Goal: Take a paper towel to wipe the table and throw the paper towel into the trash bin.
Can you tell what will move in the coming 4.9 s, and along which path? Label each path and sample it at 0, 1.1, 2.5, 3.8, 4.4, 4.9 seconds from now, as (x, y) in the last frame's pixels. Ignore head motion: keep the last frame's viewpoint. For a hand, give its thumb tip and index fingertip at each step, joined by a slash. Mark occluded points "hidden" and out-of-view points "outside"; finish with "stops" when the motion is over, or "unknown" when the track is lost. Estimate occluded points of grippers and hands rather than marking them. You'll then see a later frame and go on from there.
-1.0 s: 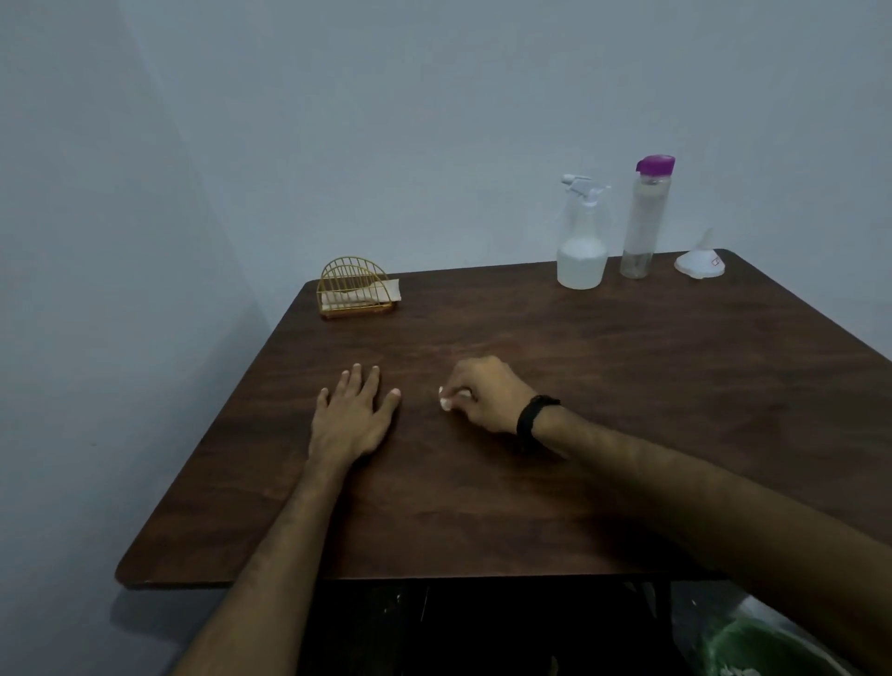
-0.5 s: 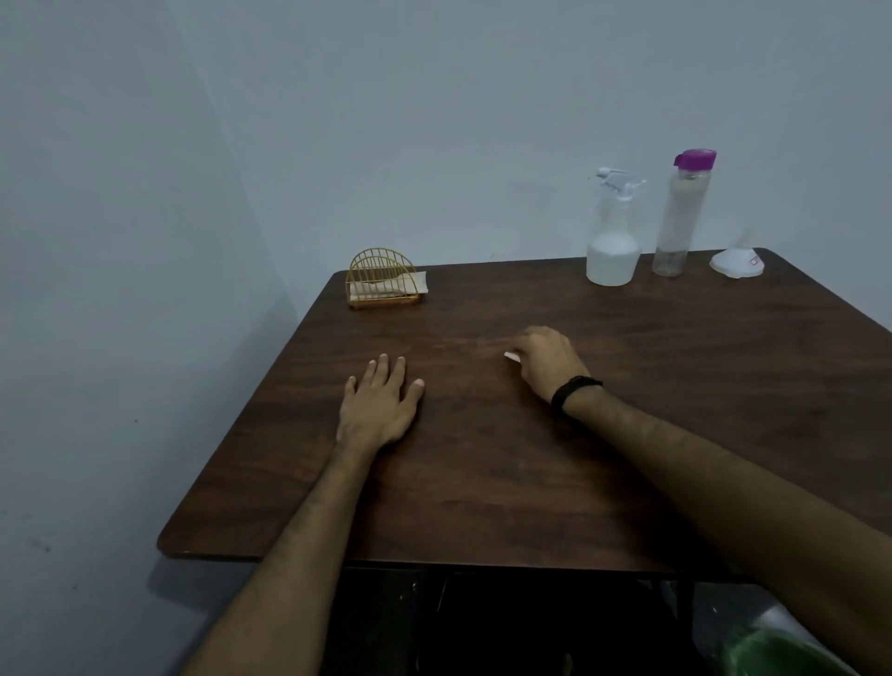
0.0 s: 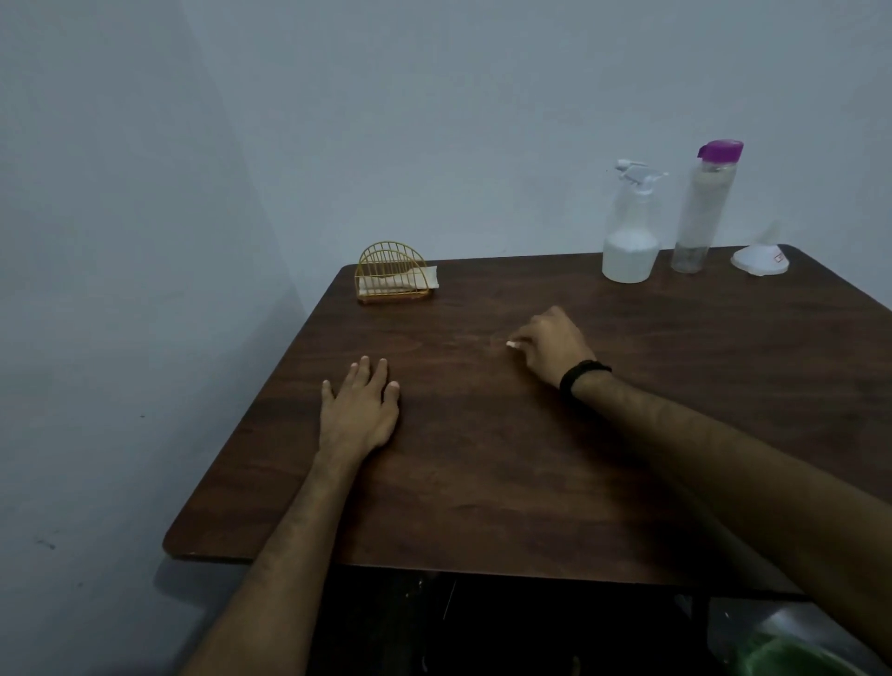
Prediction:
small folded white paper towel: (513, 344) (509, 341) (578, 360) (463, 348) (434, 321) (480, 323)
left hand: (395, 380)/(383, 356) (403, 381)/(375, 359) (460, 387)/(432, 358) (403, 371)/(387, 346) (379, 353)/(357, 342) (399, 356)/(358, 345)
right hand: (521, 339)/(511, 338) (515, 341)/(506, 338) (586, 363)/(575, 359) (469, 346)/(460, 340) (436, 322)/(431, 320) (486, 323)/(477, 322)

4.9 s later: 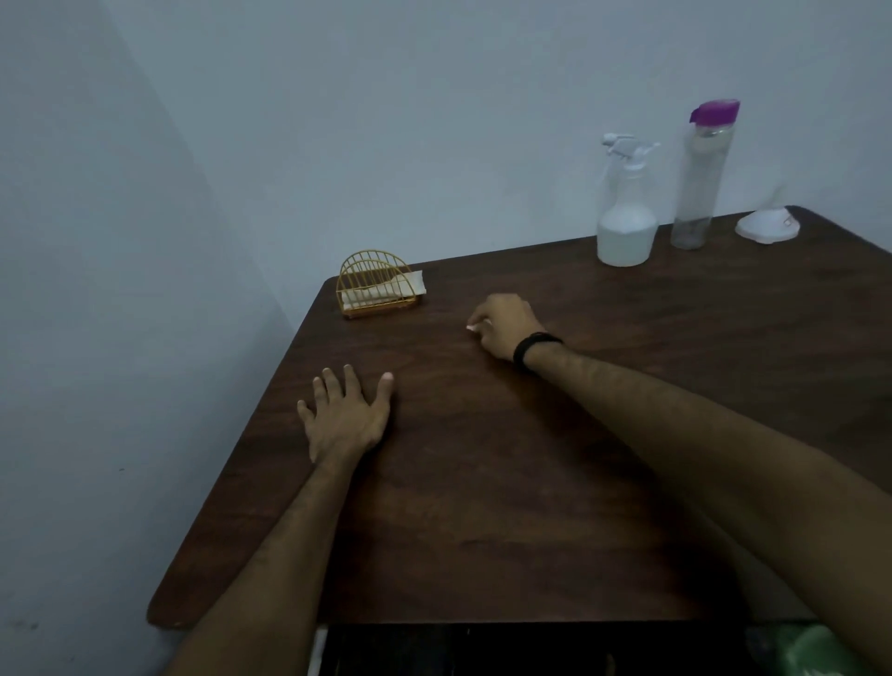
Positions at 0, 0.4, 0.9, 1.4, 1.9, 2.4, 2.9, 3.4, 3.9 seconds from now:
small folded white paper towel: (472, 328) (530, 388) (553, 393) (770, 399) (776, 423) (623, 351) (420, 373) (584, 363) outside
left hand: (389, 375)/(346, 366) (427, 397)/(379, 376) (532, 409)/(498, 371) (620, 417)/(572, 371) (636, 419)/(584, 372) (409, 412)/(376, 383) (379, 410)/(349, 383) (422, 424)/(366, 404) outside
right hand: (479, 328)/(470, 327) (541, 382)/(528, 386) (564, 386)/(551, 387) (780, 400)/(764, 399) (787, 423)/(771, 422) (632, 354)/(620, 351) (430, 374)/(421, 369) (588, 358)/(580, 353) outside

